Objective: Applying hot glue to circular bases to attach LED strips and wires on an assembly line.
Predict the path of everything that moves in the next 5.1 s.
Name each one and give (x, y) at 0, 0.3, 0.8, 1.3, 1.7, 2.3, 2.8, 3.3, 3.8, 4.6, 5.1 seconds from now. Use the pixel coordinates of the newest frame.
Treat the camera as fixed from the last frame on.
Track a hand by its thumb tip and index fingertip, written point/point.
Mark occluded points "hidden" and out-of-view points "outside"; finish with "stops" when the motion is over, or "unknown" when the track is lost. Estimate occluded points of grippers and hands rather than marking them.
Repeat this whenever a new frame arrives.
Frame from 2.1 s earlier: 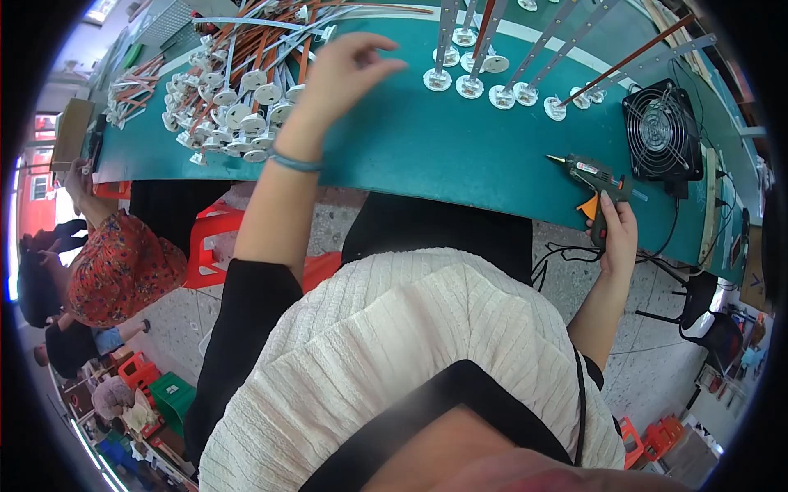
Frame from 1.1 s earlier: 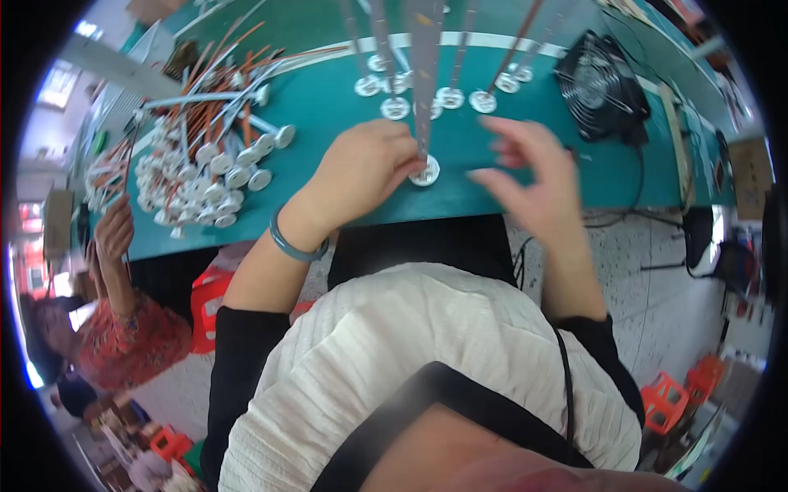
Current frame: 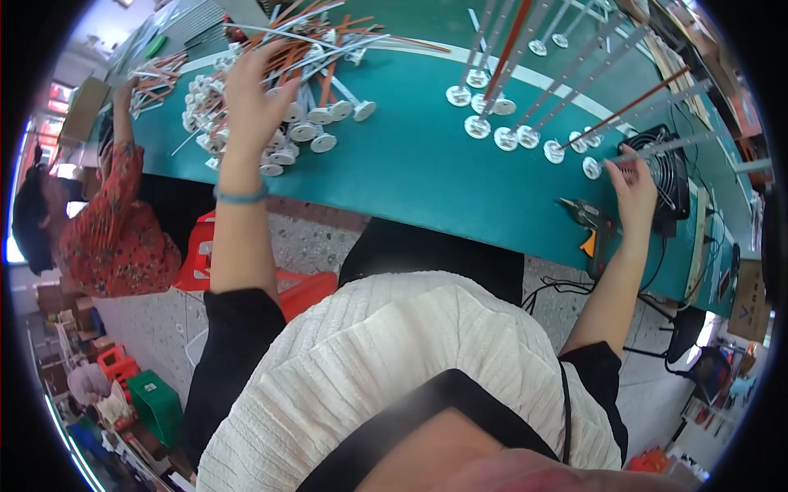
dark green hot glue gun: (593, 223) (593, 223) (595, 221) (597, 223) (600, 225) (538, 212) (529, 205) (521, 209) (509, 204) (506, 207) (513, 204)
LED strip on round white base: hidden hidden hidden hidden (290, 35) (500, 252) (489, 246) (465, 169) (464, 170) (464, 170) (470, 175)
left hand: (292, 78)/(282, 52) (284, 67)/(281, 61) (236, 58)/(243, 49) (271, 75)/(260, 68) (256, 53)/(253, 51) (455, 240)/(467, 234) (460, 212)/(464, 207) (468, 155)/(466, 147) (469, 156)/(470, 147) stops
right hand: (612, 162)/(621, 150) (632, 206)/(641, 194) (616, 217)/(620, 208) (596, 243)/(610, 238) (592, 248)/(603, 238) (490, 264)/(510, 211) (504, 242)/(507, 209) (514, 230)/(515, 216) (501, 224)/(507, 212) (498, 226)/(508, 220) (504, 223)/(507, 213)

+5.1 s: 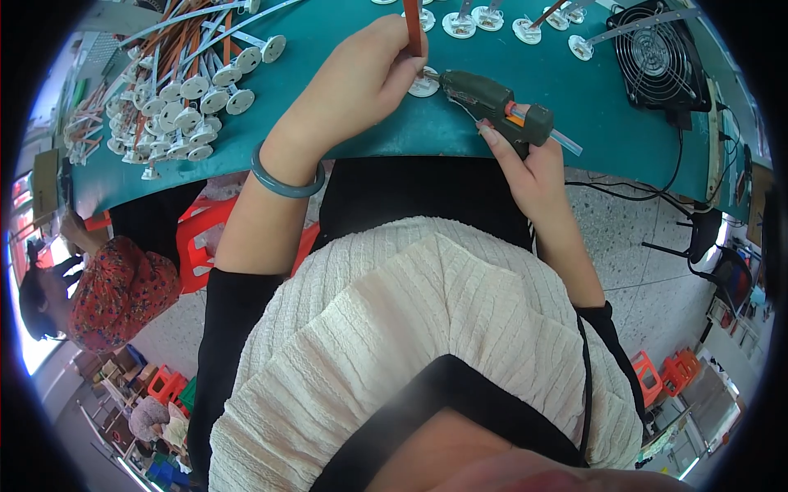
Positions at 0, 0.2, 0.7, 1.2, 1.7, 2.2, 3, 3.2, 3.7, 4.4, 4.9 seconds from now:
dark green hot glue gun: (494, 106) (493, 105) (498, 100) (499, 99) (499, 104) (493, 116) (542, 94) (551, 89) (543, 92) stops
LED strip on round white base: (424, 81) (430, 79) (454, 75) (467, 75) (474, 80) (466, 85) (355, 7) (373, 7) (360, 7) stops
LED strip on round white base: (252, 4) (252, 4) (252, 4) (252, 4) (252, 4) (252, 4) (252, 4) (252, 4) (252, 4) (256, 3) (207, 26)
left hand: (414, 58)/(419, 47) (416, 61)/(423, 55) (416, 70)/(423, 61) (414, 66)/(425, 59) (421, 69)/(425, 61) (420, 70)/(424, 63) outside outside outside (217, 8)/(209, 3) (166, 11)/(147, 17)
right hand: (486, 132)/(488, 117) (488, 132)/(490, 117) (491, 127)/(491, 112) (493, 127)/(491, 107) (493, 134)/(492, 114) (490, 142)/(494, 122) (548, 115)/(524, 112) (556, 113)/(532, 109) (551, 121)/(527, 111) stops

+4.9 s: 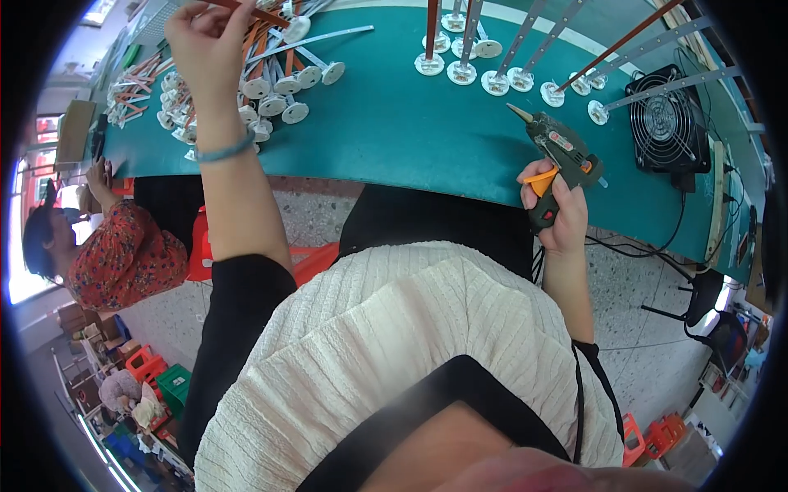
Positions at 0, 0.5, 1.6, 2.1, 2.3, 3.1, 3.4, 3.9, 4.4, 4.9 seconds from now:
dark green hot glue gun: (561, 150) (508, 156) (489, 146) (483, 149) (486, 146) (488, 142) (486, 143) (487, 145) (486, 149) (527, 139)
LED strip on round white base: (295, 28) (421, 114) (427, 112) (422, 113) (426, 113) (433, 111) (433, 112) (432, 113) (436, 114) (413, 69)
left hand: (264, 1)/outside (423, 97)/(421, 88) (434, 94)/(429, 87) (427, 97)/(426, 88) (429, 96)/(429, 86) (426, 96)/(428, 88) (425, 96)/(430, 87) (425, 97)/(429, 87) (429, 97)/(433, 88) (391, 53)/(400, 44)
right hand: (564, 177)/(547, 167) (498, 184)/(495, 162) (480, 170)/(489, 154) (475, 172)/(487, 158) (478, 172)/(488, 155) (477, 167)/(483, 154) (478, 168)/(483, 151) (478, 169)/(486, 153) (478, 172)/(486, 156) (517, 160)/(507, 155)

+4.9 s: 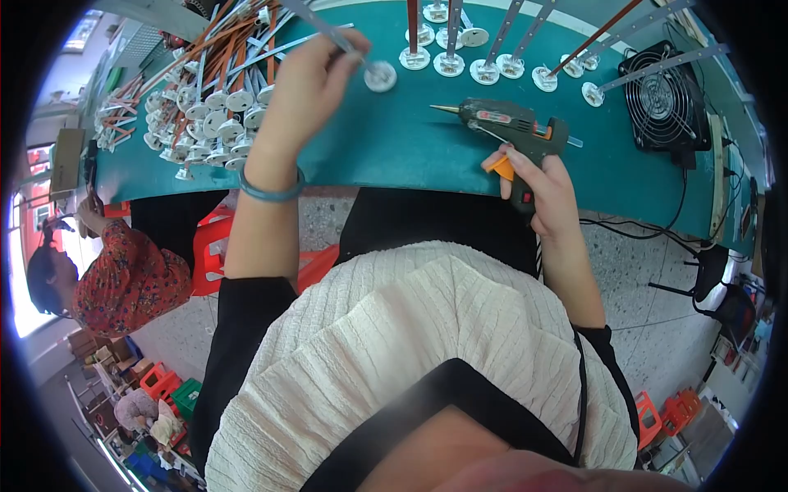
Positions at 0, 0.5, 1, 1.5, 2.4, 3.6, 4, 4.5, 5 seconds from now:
dark green hot glue gun: (515, 129) (529, 122) (529, 123) (528, 123) (534, 123) (535, 134) (529, 130) (506, 130) (496, 130)
LED strip on round white base: (379, 75) (383, 22) (370, 27) (370, 27) (370, 27) (370, 27) hidden hidden hidden
LED strip on round white base: hidden hidden hidden hidden (88, 108) (255, 173) (408, 117) (448, 114) (446, 112)
LED strip on round white base: hidden hidden hidden (257, 17) (268, 15) (268, 65) hidden hidden hidden
left hand: (358, 57)/(367, 46) outside (302, 32)/(287, 37) (246, 36)/(238, 34) (91, 111)/(98, 93) (141, 112)/(157, 87) (401, 42)/(403, 42) (448, 92)/(444, 89) (451, 90)/(444, 86)
right hand: (506, 154)/(495, 148) (527, 145)/(513, 139) (528, 148)/(512, 140) (529, 147)/(513, 140) (534, 147)/(515, 138) (541, 160)/(526, 145) (528, 154)/(517, 131) (505, 152)/(502, 138) (495, 150)/(501, 137)

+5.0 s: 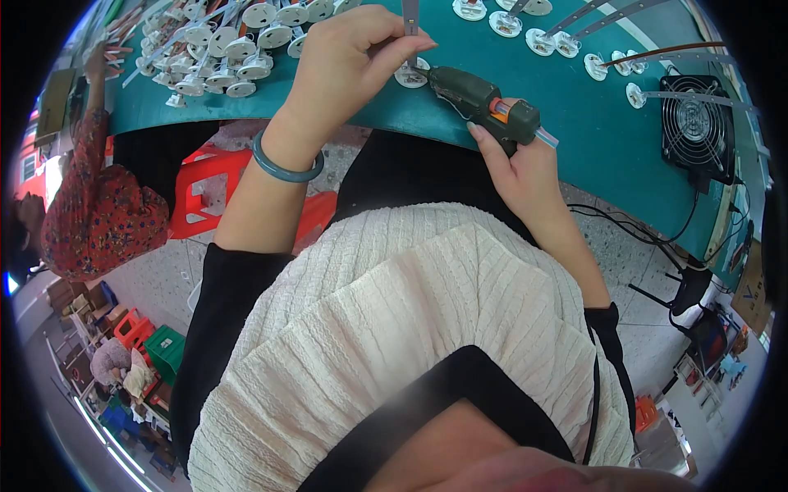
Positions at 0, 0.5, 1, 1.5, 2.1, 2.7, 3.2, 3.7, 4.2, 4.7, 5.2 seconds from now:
dark green hot glue gun: (483, 103) (480, 106) (478, 107) (483, 98) (481, 100) (480, 101) (479, 106) (471, 112) (454, 119) (570, 93) (577, 98)
LED strip on round white base: (412, 71) (408, 70) (408, 70) (409, 73) (406, 74) (405, 74) (404, 73) (402, 76) (399, 74) outside outside
left hand: (422, 43)/(414, 37) (417, 36)/(404, 32) (409, 44)/(407, 39) (406, 48)/(413, 43) (406, 49)/(411, 43) (404, 49)/(408, 43) (403, 47)/(406, 41) (403, 49)/(406, 43) (407, 51)/(400, 45) outside outside
right hand: (475, 129)/(488, 113) (472, 132)/(486, 116) (472, 134)/(485, 119) (471, 129)/(475, 112) (470, 131)/(476, 108) (472, 132)/(476, 110) (467, 135)/(477, 115) (467, 139)/(477, 121) (466, 139)/(480, 122) (568, 121)/(551, 107) (573, 125)/(553, 109)

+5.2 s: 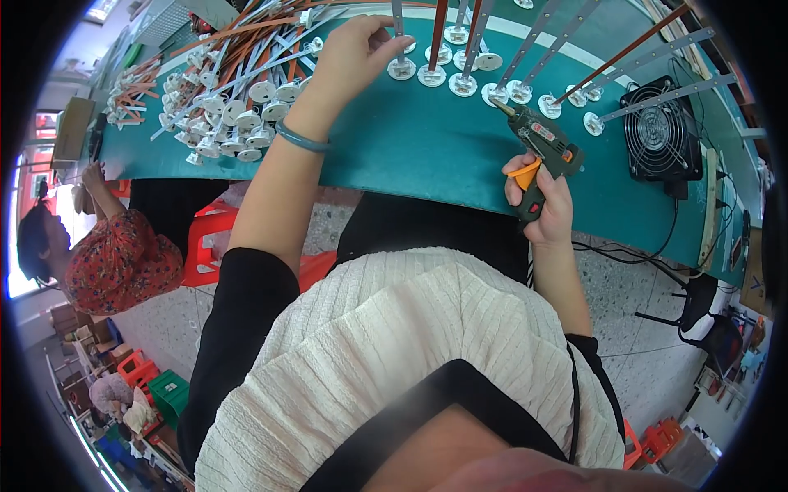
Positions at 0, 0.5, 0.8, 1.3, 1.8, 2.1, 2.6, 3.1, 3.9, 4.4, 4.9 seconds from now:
dark green hot glue gun: (543, 141) (549, 148) (545, 148) (548, 147) (541, 150) (508, 161) (494, 158) (494, 159) (517, 158) (506, 158) (503, 159)
LED strip on round white base: (304, 18) (304, 18) (289, 21) (196, 90) (365, 139) (427, 130) (432, 131) (435, 133) (440, 135) stops
left hand: (410, 43)/(395, 27) (266, 48)/(261, 44) (234, 45)/(229, 42) (139, 116)/(156, 69) (351, 80)/(363, 74) (427, 109)/(426, 97) (446, 117)/(439, 105) unknown
right hand: (542, 165)/(525, 155) (546, 173)/(529, 162) (545, 171)/(528, 162) (548, 170)/(530, 160) (538, 174)/(523, 161) (501, 187)/(494, 167) (483, 182)/(488, 171) (482, 183)/(488, 168) (504, 180)/(501, 172) (496, 179)/(495, 174) (491, 180)/(495, 173)

